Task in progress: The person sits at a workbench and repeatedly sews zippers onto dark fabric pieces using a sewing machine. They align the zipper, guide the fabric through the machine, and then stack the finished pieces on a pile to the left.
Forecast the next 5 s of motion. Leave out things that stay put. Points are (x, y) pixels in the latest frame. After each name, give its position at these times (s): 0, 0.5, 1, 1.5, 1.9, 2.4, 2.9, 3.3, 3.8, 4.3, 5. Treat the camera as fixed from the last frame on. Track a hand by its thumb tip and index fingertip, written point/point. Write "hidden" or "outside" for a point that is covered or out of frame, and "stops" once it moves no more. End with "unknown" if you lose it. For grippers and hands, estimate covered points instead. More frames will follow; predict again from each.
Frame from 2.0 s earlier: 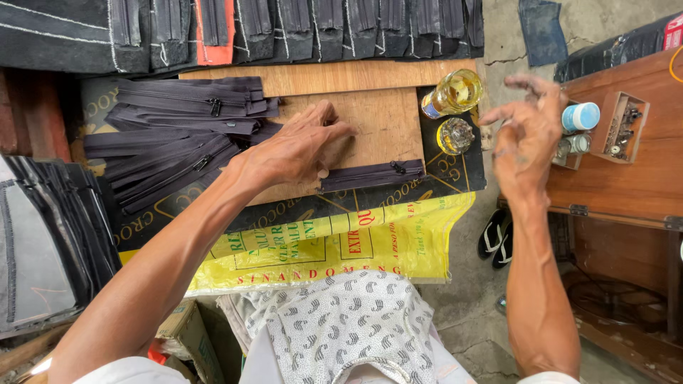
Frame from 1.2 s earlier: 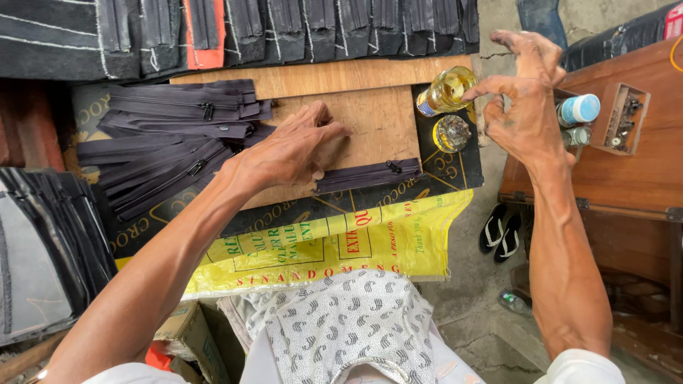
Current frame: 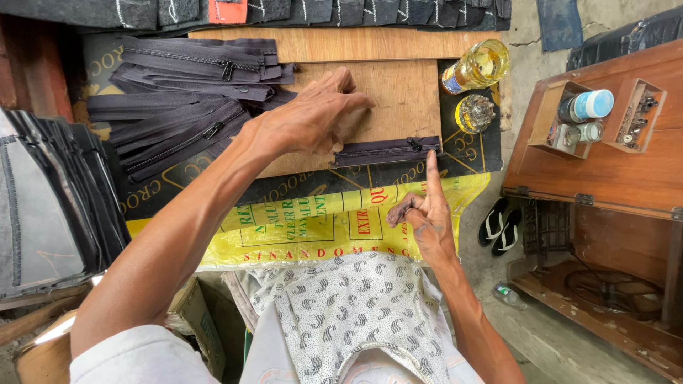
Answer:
dark purple zipper: (386, 151) (386, 151) (386, 151) (386, 151) (386, 151) (364, 149) (358, 147) (371, 134) (387, 146) (389, 148) (384, 155)
left hand: (332, 145)/(371, 102) (327, 144)/(369, 105) (331, 139)/(369, 106) (332, 140)/(369, 109) (330, 148)/(338, 128) (321, 157)/(320, 143) (328, 165)/(330, 142) (299, 123)/(307, 72) (330, 156)/(334, 140) (334, 163)/(340, 149) (329, 171)/(372, 163)
right hand: (408, 212)/(434, 153) (390, 229)/(398, 158) (360, 225)/(343, 163) (356, 228)/(337, 167) (359, 222)/(331, 187) (375, 152)/(378, 85) (356, 171)/(332, 96) (399, 133)/(461, 55) (418, 151)/(466, 108) (432, 148)/(478, 112) (431, 153)/(474, 118)

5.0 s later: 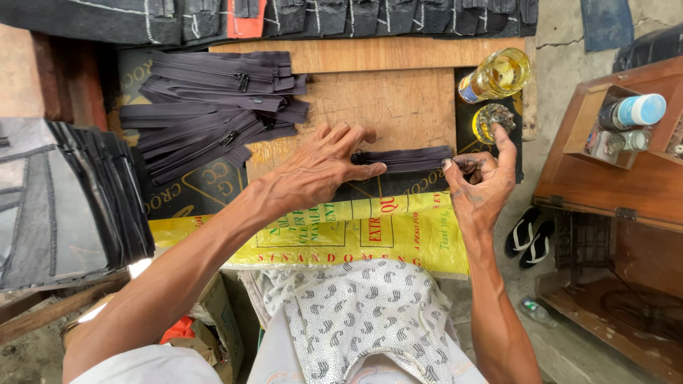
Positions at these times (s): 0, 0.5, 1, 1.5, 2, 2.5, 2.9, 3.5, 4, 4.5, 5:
left hand: (343, 175)/(386, 169) (341, 172)/(383, 167) (343, 172)/(384, 167) (346, 175)/(389, 165) (346, 178)/(391, 169) (341, 181)/(388, 173) (342, 181)/(387, 173) (342, 178)/(388, 170) (346, 173)/(398, 158) (341, 174)/(391, 123) (333, 144)/(352, 79)
right hand: (447, 161)/(493, 126) (447, 162)/(489, 126) (445, 164)/(489, 130) (415, 165)/(476, 133) (480, 177)/(506, 143) (526, 116)/(494, 85) (541, 107)/(517, 77) (586, 140)/(579, 123) (432, 226)/(454, 169) (426, 227)/(452, 165) (399, 235)/(402, 170)

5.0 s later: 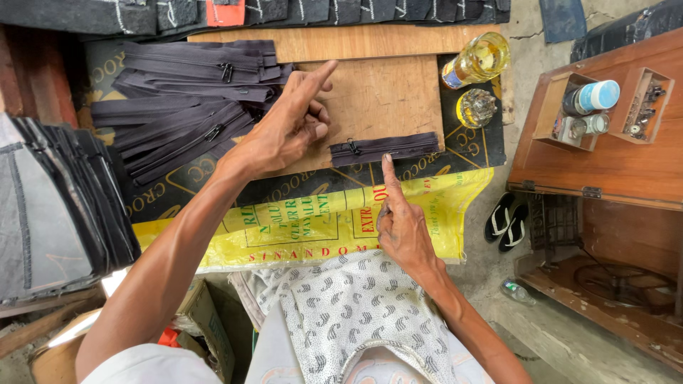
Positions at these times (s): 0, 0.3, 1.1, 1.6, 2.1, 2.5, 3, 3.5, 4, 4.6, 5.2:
left hand: (320, 131)/(338, 62) (320, 127)/(333, 61) (321, 129)/(337, 67) (327, 138)/(341, 79) (331, 139)/(345, 84) (331, 136)/(342, 85) (329, 140)/(341, 87) stops
right hand: (391, 221)/(392, 155) (376, 221)/(366, 160) (365, 220)/(344, 163) (364, 216)/(343, 166) (369, 203)/(350, 165) (528, 90)/(503, 79) (465, 157)/(452, 143) (451, 172)/(435, 148) (450, 179)/(435, 150) (493, 152)/(473, 145) (541, 70)/(515, 76)

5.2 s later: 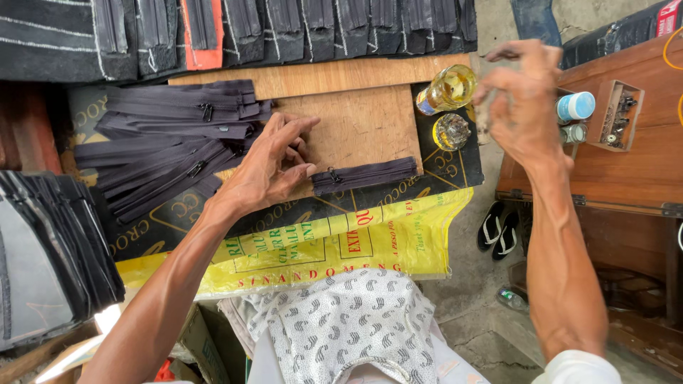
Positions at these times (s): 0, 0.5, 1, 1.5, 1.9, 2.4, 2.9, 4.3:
left hand: (311, 172)/(319, 123) (310, 170)/(320, 121) (310, 172)/(318, 121) (308, 171)/(316, 121) (308, 172)/(316, 120) (307, 173)/(315, 119) (304, 170)/(314, 120) (279, 169)/(278, 139)
right hand: (504, 94)/(481, 100) (396, 232)/(410, 177) (377, 246)/(373, 181) (365, 244)/(361, 182) (362, 241)/(349, 185) (347, 244)/(323, 190) (342, 242)/(321, 184) (333, 181)/(338, 120)

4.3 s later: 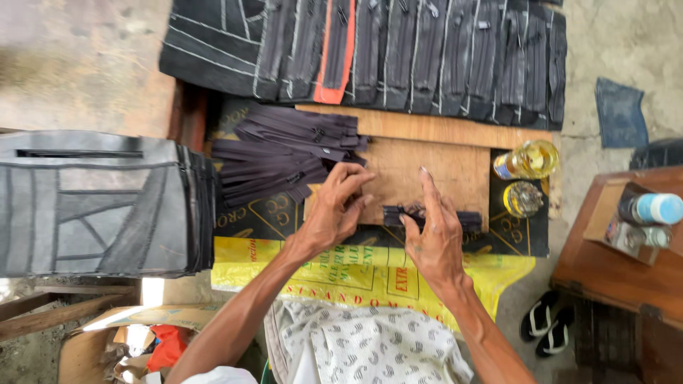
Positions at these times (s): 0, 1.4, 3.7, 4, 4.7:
dark purple zipper: (432, 219) (534, 76) hidden hidden hidden
left hand: (366, 198)/(374, 174) (369, 197)/(370, 173) (342, 205)/(357, 184) (335, 203)/(351, 184) (280, 195)/(270, 173)
right hand: (406, 218)/(426, 169) (571, 37)/outside unknown

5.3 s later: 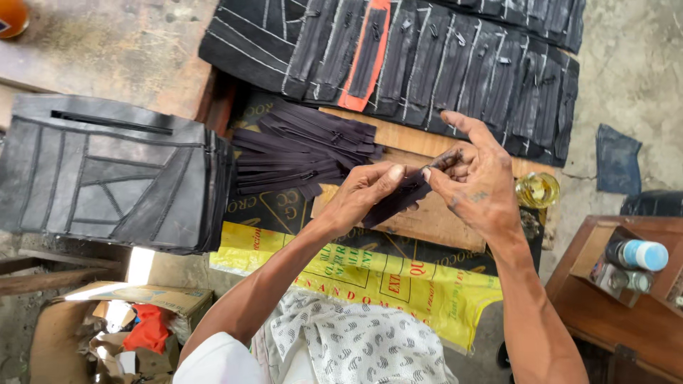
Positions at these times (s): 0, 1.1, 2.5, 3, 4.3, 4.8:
dark purple zipper: (408, 190) (469, 241) (457, 238) (461, 238) (467, 235) (467, 235)
left hand: (397, 172)/(419, 178) (481, 236)/(469, 243) (427, 231)/(422, 227) (427, 232)/(418, 230) (425, 231)/(440, 206) (422, 233)/(456, 219)
right hand: (427, 171)/(445, 115) (517, 270)/(539, 255) (476, 249)/(514, 237) (446, 242)/(511, 234) (451, 264)/(463, 243) (516, 263)/(533, 242)

